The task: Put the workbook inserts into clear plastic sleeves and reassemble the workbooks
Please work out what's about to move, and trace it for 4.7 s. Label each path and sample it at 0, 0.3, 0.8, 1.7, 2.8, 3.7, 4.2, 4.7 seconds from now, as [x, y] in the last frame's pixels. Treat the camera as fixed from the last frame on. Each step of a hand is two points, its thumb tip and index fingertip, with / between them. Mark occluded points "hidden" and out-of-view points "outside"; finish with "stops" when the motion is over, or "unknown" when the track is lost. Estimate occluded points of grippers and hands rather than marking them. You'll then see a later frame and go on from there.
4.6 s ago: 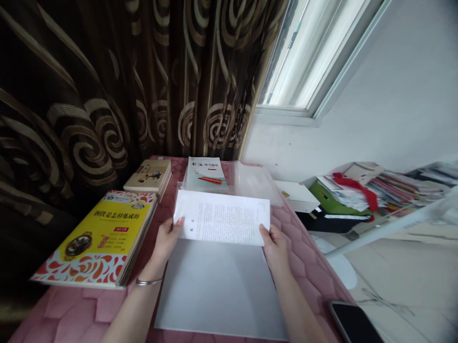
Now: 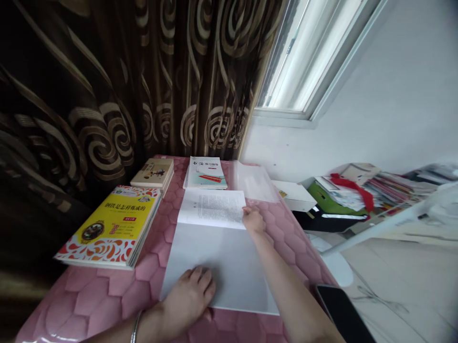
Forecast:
white and teal calligraphy workbook in clear sleeve: [214, 235] [214, 235] [211, 258] [212, 254] stops
left hand: [210, 318]/[215, 288] [207, 302]/[214, 286] [208, 332]/[213, 319] [206, 241]/[201, 225] [208, 217]/[205, 204] [190, 212]/[185, 203] [179, 231]/[177, 220] [178, 231]/[178, 220]
right hand: [247, 213]/[243, 209] [247, 214]/[243, 209] [249, 229]/[244, 227] [229, 242]/[231, 229] [203, 217]/[208, 206] [230, 212]/[241, 206] [206, 213]/[214, 206] [178, 203]/[189, 203]

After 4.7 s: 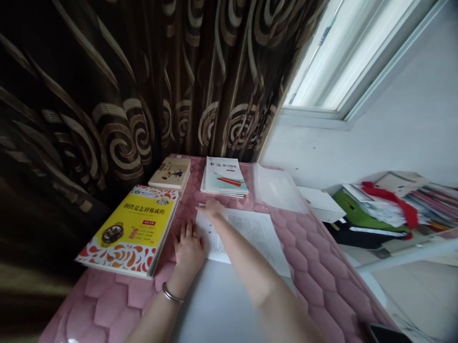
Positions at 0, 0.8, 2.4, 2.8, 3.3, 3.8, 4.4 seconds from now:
left hand: [198, 238]/[196, 225] [198, 236]/[195, 224] [286, 260]/[275, 240] [286, 260]/[275, 240] [241, 228]/[236, 214] [227, 225]/[223, 209] [214, 219]/[203, 204]
right hand: [196, 206]/[207, 206] [244, 234]/[243, 231] unknown

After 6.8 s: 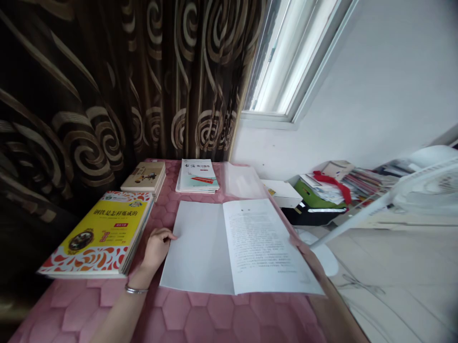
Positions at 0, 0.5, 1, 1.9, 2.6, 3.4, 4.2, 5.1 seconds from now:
white and teal calligraphy workbook in clear sleeve: [229, 244] [201, 243] [201, 242] [201, 242] [202, 242] [209, 237] [205, 233] [205, 231]
left hand: [168, 238]/[176, 240] [166, 237]/[172, 234] [172, 237]/[172, 230] [173, 236]/[171, 230] [183, 230]/[179, 232] unknown

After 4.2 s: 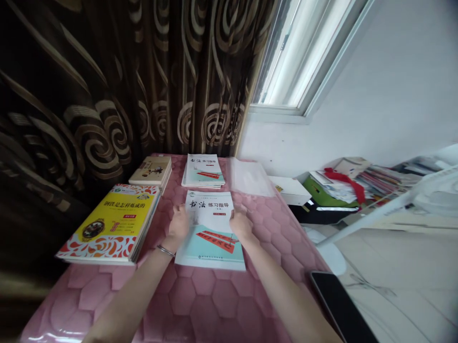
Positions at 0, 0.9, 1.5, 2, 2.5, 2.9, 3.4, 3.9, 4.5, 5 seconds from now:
left hand: [185, 214]/[185, 206] [194, 210]/[192, 201] [212, 236]/[209, 220] [189, 235]/[196, 221] [201, 267]/[206, 258] [199, 265]/[203, 265] [181, 264]/[183, 268] [196, 270]/[199, 259] [180, 264]/[182, 264] [177, 265]/[180, 265]
right hand: [234, 212]/[232, 210] [235, 215]/[233, 207] [223, 229]/[222, 214] [235, 247]/[230, 233] [213, 268]/[208, 267] [210, 267]/[208, 268] [241, 267]/[236, 266] [223, 273]/[223, 263] [233, 265]/[232, 267] [246, 266]/[238, 266]

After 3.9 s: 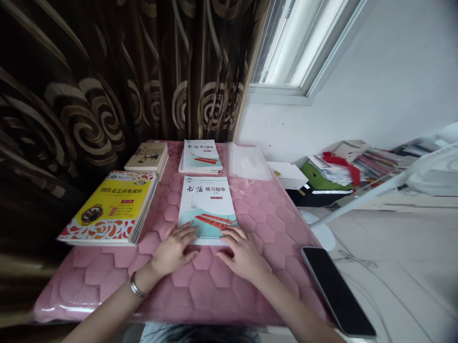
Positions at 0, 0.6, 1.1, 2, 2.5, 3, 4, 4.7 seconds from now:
white and teal calligraphy workbook in clear sleeve: [208, 209] [208, 209] [208, 209] [204, 212] [200, 214] [203, 208] [208, 199] [207, 197]
left hand: [194, 249]/[197, 239] [179, 244]/[181, 244] [176, 246]/[179, 245] [173, 225]/[175, 222] [166, 223]/[169, 217] [175, 186]/[173, 180] [172, 198]/[171, 192] [200, 221]/[202, 219]
right hand: [220, 250]/[219, 242] [229, 243]/[228, 245] [241, 244]/[234, 244] [219, 199]/[217, 197] [211, 183]/[214, 180] unknown

